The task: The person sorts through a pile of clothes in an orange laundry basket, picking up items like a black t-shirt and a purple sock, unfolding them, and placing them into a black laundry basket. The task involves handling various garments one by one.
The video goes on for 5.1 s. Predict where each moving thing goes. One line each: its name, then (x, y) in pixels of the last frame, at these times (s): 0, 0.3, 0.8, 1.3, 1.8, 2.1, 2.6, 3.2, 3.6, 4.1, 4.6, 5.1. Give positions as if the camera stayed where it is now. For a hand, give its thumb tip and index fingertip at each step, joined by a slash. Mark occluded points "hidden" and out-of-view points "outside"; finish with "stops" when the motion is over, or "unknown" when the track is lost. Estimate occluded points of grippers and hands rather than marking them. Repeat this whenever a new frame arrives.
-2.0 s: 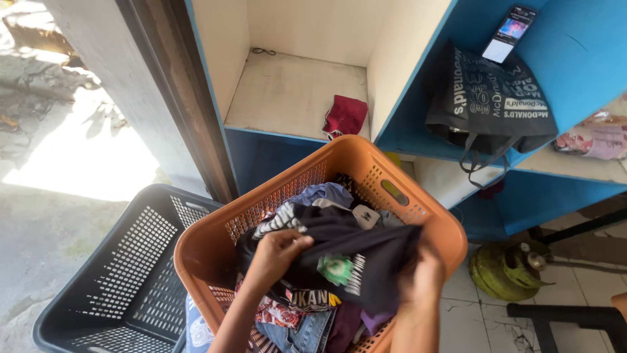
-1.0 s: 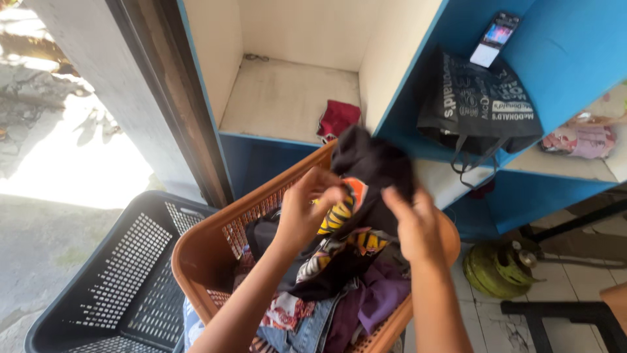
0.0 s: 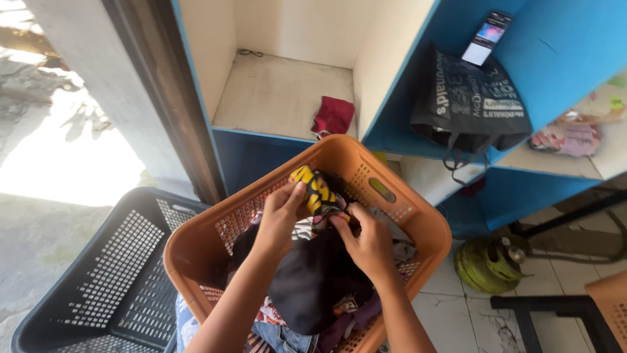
black t-shirt with colorful print: (309, 257) (307, 244) (342, 222) (322, 199) (320, 224) (338, 229) (317, 229) (300, 225) (278, 237) (314, 248) (309, 250) (333, 239)
left hand: (301, 182)/(316, 185) (266, 162)/(282, 177) (338, 245)/(315, 199) (234, 154)/(223, 148) (348, 214)/(333, 214) (312, 187)/(327, 196) (299, 175)/(306, 181) (257, 185)/(268, 193) (185, 190)/(178, 203) (317, 280)/(305, 254) (323, 253)/(304, 233) (298, 233)/(309, 222)
right hand: (336, 218)/(348, 215) (357, 205)/(364, 212) (407, 149)/(406, 156) (425, 150)/(438, 163) (371, 171)/(378, 180) (388, 172)/(401, 169) (379, 210)/(373, 211) (323, 260)/(331, 214) (358, 228)/(358, 215) (356, 279)/(353, 253) (346, 240)/(351, 243) (383, 188)/(403, 183)

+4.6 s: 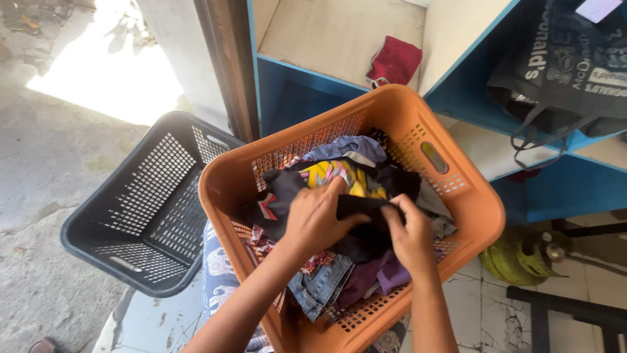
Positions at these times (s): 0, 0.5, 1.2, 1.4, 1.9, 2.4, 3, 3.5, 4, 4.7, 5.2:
black t-shirt with colorful print: (343, 208) (378, 204) (368, 205) (368, 192) (344, 194) (356, 187) (330, 192) (337, 207) (417, 201) (394, 194) (383, 197)
left hand: (358, 215)/(341, 190) (338, 189)/(352, 180) (346, 197)/(346, 174) (312, 181)/(335, 161) (365, 208)/(360, 131) (308, 152)/(311, 128) (306, 131)/(326, 121) (352, 188)/(355, 134) (310, 174)/(321, 167) (370, 188)/(345, 118) (305, 191)/(323, 175)
right hand: (384, 206)/(388, 210) (457, 160)/(484, 158) (463, 186)/(448, 171) (429, 158)/(426, 158) (355, 207)/(364, 204) (483, 161)/(463, 166) (341, 196)/(362, 190) (365, 192)/(356, 193) outside (499, 159)/(504, 139) (508, 148)/(512, 140)

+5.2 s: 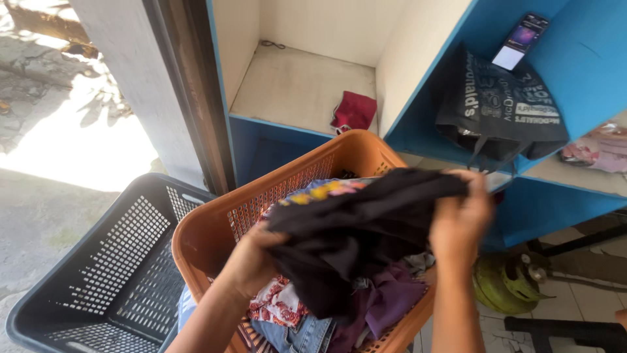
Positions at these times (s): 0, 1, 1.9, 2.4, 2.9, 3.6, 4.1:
black t-shirt with colorful print: (353, 233) (341, 262) (329, 250) (345, 227) (345, 263) (341, 257) (352, 265)
left hand: (282, 236)/(299, 220) (307, 245)/(319, 234) (318, 218)/(336, 213) (288, 212)/(273, 197) (320, 222)/(323, 222) (302, 194)/(301, 211) (336, 246)/(340, 242)
right hand: (443, 181)/(445, 175) (378, 233)/(379, 219) (350, 260)/(355, 246) (413, 239)/(428, 236) (392, 245)/(397, 233) (387, 242)/(387, 231) (393, 223)/(389, 219)

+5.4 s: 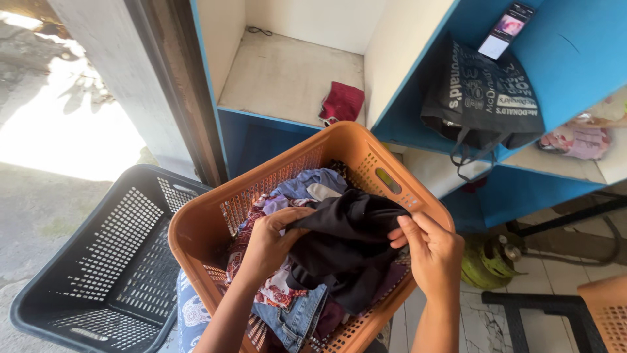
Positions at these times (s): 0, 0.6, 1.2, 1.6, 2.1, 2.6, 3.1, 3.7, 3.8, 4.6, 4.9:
black t-shirt with colorful print: (345, 245) (365, 232) (404, 211) (316, 237) (322, 251) (300, 245) (323, 208) (316, 226) (319, 226) (326, 226) (308, 212)
left hand: (305, 234)/(311, 218) (336, 264)/(324, 186) (267, 191)/(269, 175) (298, 252)/(286, 261) (301, 238)/(284, 241) (260, 232)/(275, 229) (212, 220)/(219, 211) (311, 262)/(303, 248) (311, 255)/(299, 253) (278, 157)/(283, 159) (240, 152)/(261, 146)
right hand: (402, 213)/(398, 220) (413, 189)/(404, 178) (583, 155)/(597, 143) (414, 220)/(429, 209) (300, 292)/(301, 286) (318, 237)/(312, 211) (456, 192)/(461, 190) (327, 236)/(333, 215) (330, 241)/(337, 232) (403, 268)/(410, 266) (393, 244)/(398, 243)

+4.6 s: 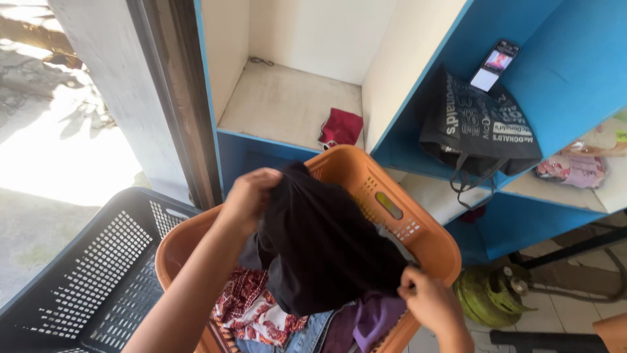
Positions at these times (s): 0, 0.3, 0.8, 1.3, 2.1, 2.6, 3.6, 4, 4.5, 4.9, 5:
black t-shirt with colorful print: (323, 245) (304, 230) (300, 238) (337, 255) (351, 265) (311, 268) (351, 215) (358, 226) (313, 225) (362, 234) (356, 237)
left hand: (275, 174)/(280, 175) (237, 166)/(259, 161) (271, 166)/(288, 163) (279, 211)/(264, 195) (321, 217)/(333, 212) (308, 203)/(325, 203) (298, 153)/(270, 123) (319, 185)/(332, 182) (295, 188)/(276, 161) (231, 228)/(235, 198) (251, 248)/(260, 222)
right hand: (403, 290)/(410, 289) (391, 265)/(396, 264) (323, 258)/(326, 236) (428, 187)/(417, 186) (462, 186)/(480, 176) (333, 250)/(338, 257) (568, 195)/(556, 189) (419, 193)/(434, 171) (371, 211)/(398, 207) (554, 213)/(551, 211) (539, 200)/(535, 191)

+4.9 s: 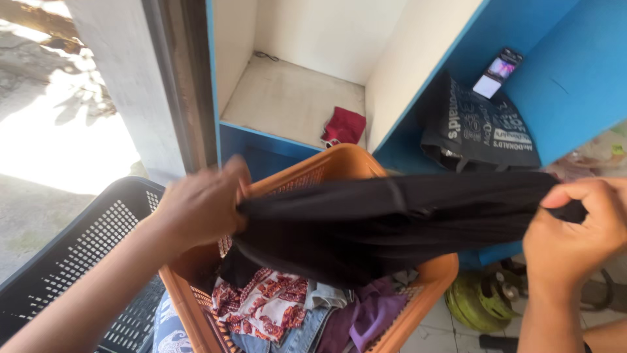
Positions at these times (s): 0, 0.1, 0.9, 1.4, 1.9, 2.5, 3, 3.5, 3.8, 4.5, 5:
black t-shirt with colorful print: (367, 226) (362, 228) (345, 223) (344, 231) (309, 214) (375, 243) (339, 250) (356, 233) (376, 162) (325, 231) (333, 242)
left hand: (239, 214)/(244, 185) (258, 235)/(267, 210) (294, 165)/(282, 152) (282, 194)/(274, 191) (297, 144)/(281, 163) (314, 265)/(316, 226) (314, 232)/(316, 222) (261, 214)/(273, 192) (258, 86)/(262, 40) (301, 265)/(298, 240) (292, 277)/(302, 254)
right hand: (554, 212)/(552, 209) (540, 200)/(537, 190) (400, 169)/(378, 177) (410, 167)/(423, 178) (354, 221)/(358, 227) (479, 209)/(466, 209) (327, 256)/(340, 222) (436, 223)/(435, 193) (521, 135)/(535, 96) (320, 282)/(325, 265) (383, 230)/(378, 221)

